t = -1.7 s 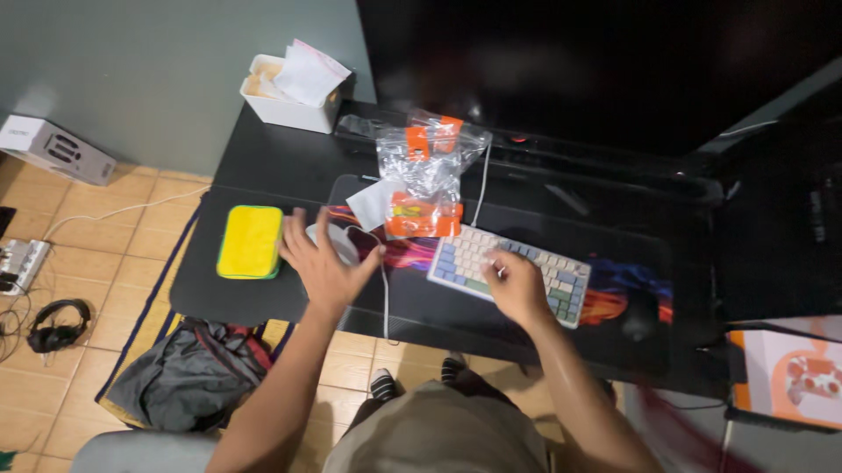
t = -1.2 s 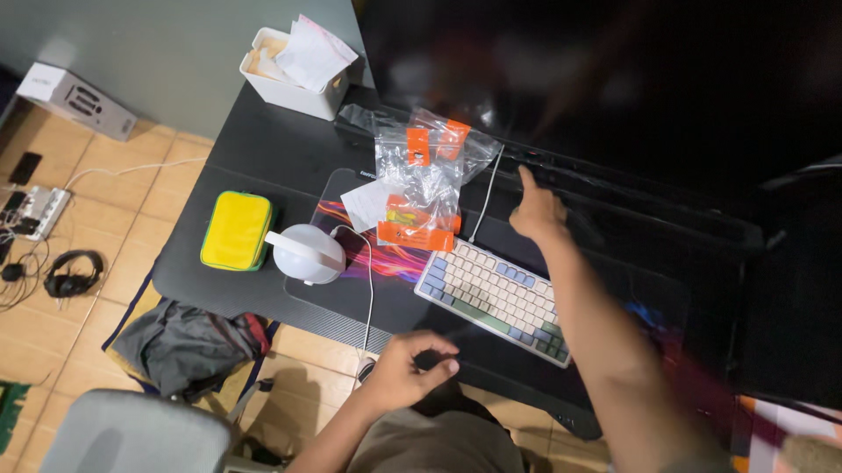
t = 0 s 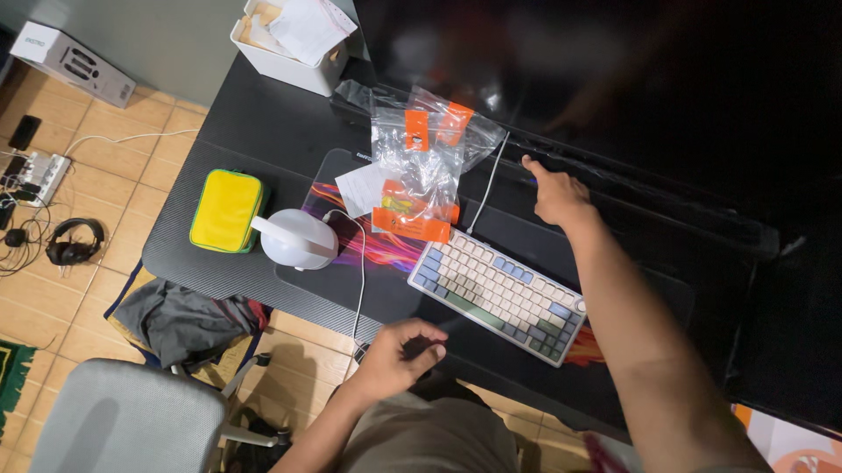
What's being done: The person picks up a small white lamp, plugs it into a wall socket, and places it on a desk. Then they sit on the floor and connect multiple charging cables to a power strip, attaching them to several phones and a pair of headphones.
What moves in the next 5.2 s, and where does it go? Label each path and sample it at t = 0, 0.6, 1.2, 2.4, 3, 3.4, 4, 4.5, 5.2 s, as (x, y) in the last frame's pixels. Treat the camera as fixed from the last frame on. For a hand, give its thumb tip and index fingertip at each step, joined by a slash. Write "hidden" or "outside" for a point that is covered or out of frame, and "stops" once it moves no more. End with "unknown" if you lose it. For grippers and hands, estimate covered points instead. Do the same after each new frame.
left hand: (441, 351)/(441, 339) (444, 356)/(446, 345) (444, 354)/(445, 342) (439, 350)/(439, 338) outside/(379, 426) outside outside unknown
right hand: (545, 205)/(527, 157) (539, 204)/(525, 155) (544, 203)/(529, 154) (538, 209)/(553, 172) (539, 418)/(503, 353) outside outside outside outside

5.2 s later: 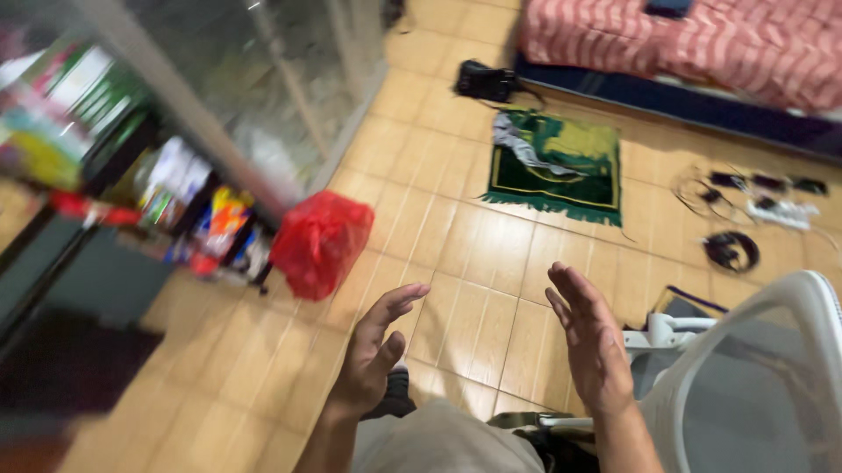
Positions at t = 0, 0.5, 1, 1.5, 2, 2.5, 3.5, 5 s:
left hand: (401, 336)/(418, 289) (501, 114)/(517, 106) (594, 19)/(608, 25) outside outside/(771, 5) (742, 76)/(744, 88) (707, 105)/(716, 109) (676, 162)/(664, 141)
right hand: (606, 335)/(570, 274) (625, 179)/(620, 161) (693, 85)/(688, 85) (770, 13)/(768, 26) (816, 38)/(806, 54) (772, 111)/(772, 122) (741, 145)/(750, 148) (772, 196)/(782, 196)

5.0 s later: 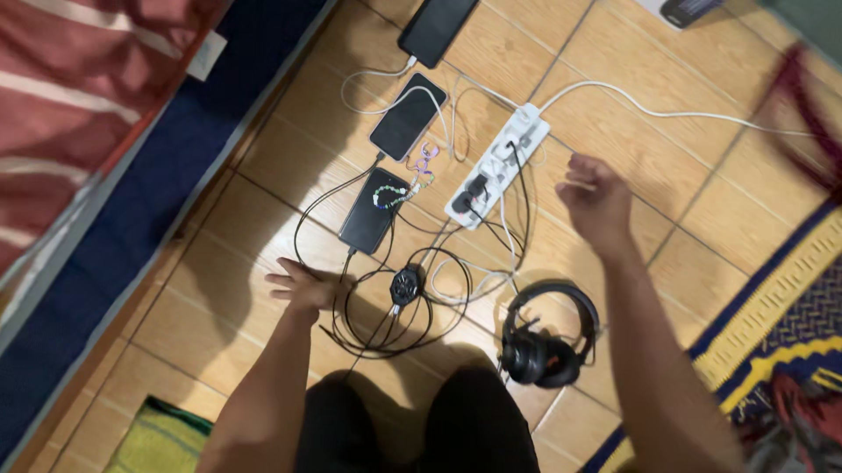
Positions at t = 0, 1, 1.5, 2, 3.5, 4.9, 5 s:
black USB charger adapter: (463, 202) (463, 202) (463, 202) (472, 201) (468, 190) (452, 246) (439, 269)
black USB charging cable: (362, 344) (362, 344) (362, 344) (362, 344) (362, 344) (354, 320) (353, 320)
left hand: (354, 282)/(279, 265) (363, 285)/(283, 257) (363, 286)/(284, 256) (363, 283)/(282, 256) (361, 267)/(288, 250) (467, 249)/(447, 241) (453, 274)/(439, 251)
right hand: (559, 182)/(571, 159) (462, 271)/(465, 255) (457, 211)/(482, 193) (450, 208)/(474, 196) (450, 253)/(461, 243) (440, 257)/(457, 236) (447, 307)/(453, 275)

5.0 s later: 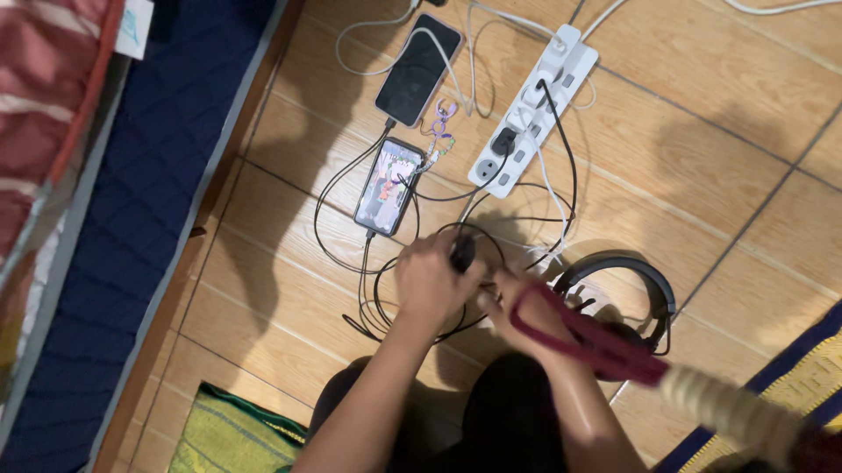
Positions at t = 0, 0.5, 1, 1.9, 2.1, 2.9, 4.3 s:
black USB charger adapter: (462, 254) (465, 421) outside outside outside (616, 319) (306, 313)
black USB charging cable: (375, 322) (400, 388) outside hidden outside outside outside
left hand: (480, 257)/(460, 233) (481, 460)/(448, 402) outside outside outside (255, 405)/(268, 393) unknown
right hand: (479, 292)/(482, 255) (464, 394)/(468, 353) outside outside outside (574, 359)/(600, 299) (485, 314)/(486, 304)

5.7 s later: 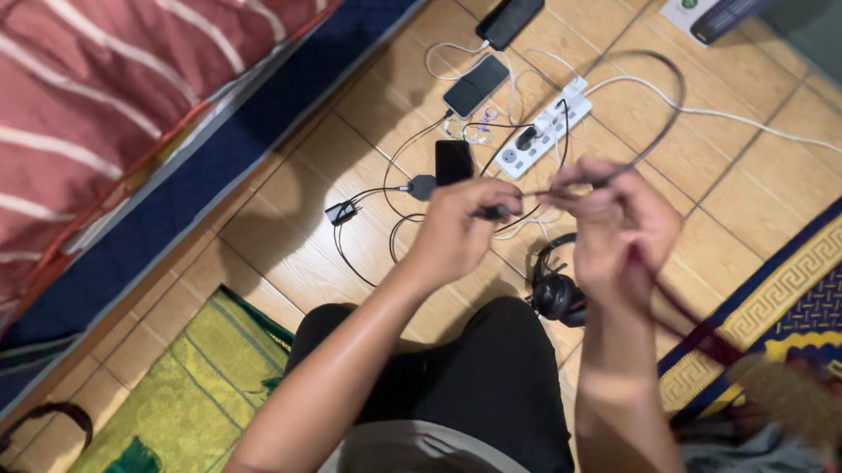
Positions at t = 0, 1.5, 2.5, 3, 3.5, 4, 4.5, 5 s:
black USB charger adapter: (341, 213) (341, 213) (341, 213) (341, 213) (341, 213) (348, 202) (329, 230) (329, 230)
black USB charging cable: (542, 194) (211, 311) (308, 458) (260, 390) (244, 345) (234, 349) (244, 290) (268, 357)
black smartphone: (454, 163) (367, 194) (472, 191) (318, 251) (297, 264) stops
left hand: (492, 212)/(519, 199) outside (308, 461)/outside (242, 427)/(263, 445) (219, 380)/(249, 398) (213, 384)/(239, 403) (205, 334)/(239, 332) (208, 406)/(216, 355)
right hand: (601, 196)/(584, 179) (420, 180)/(362, 149) (535, 209)/(465, 155) (317, 234)/(321, 235) (341, 255)/(340, 243) (347, 215)/(340, 193) (302, 269)/(298, 272) (277, 370)/(277, 357)

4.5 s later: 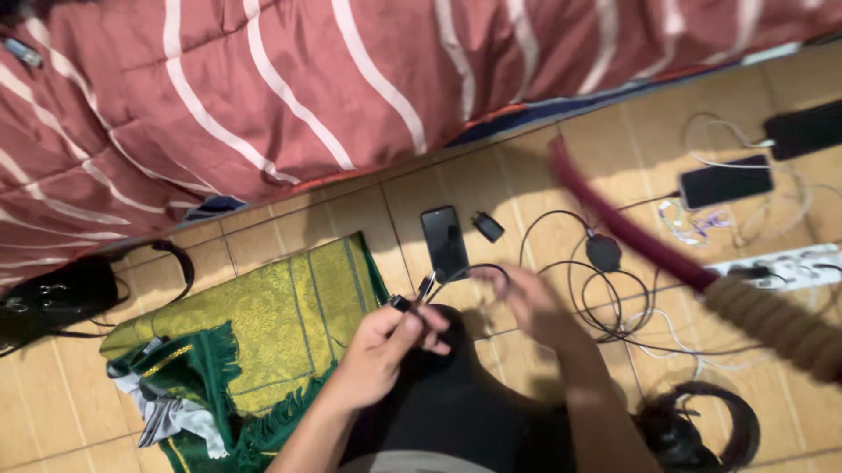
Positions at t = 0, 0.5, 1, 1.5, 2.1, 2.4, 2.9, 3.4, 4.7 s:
black USB charging cable: (445, 279) (508, 403) (445, 468) (369, 381) (451, 384) (468, 351) (513, 251) (514, 228) (657, 360)
left hand: (416, 316)/(437, 327) (466, 451)/(481, 391) (292, 392)/(334, 363) (102, 333)/(132, 337) (423, 324)/(461, 345) (444, 274)/(450, 301) (491, 214)/(487, 232) (491, 207)/(481, 198) outside
right hand: (497, 285)/(481, 280) (494, 418)/(478, 389) outside (594, 449)/(583, 441) outside/(427, 472) (490, 387)/(491, 355) (499, 270)/(515, 266) (505, 254)/(514, 257) outside

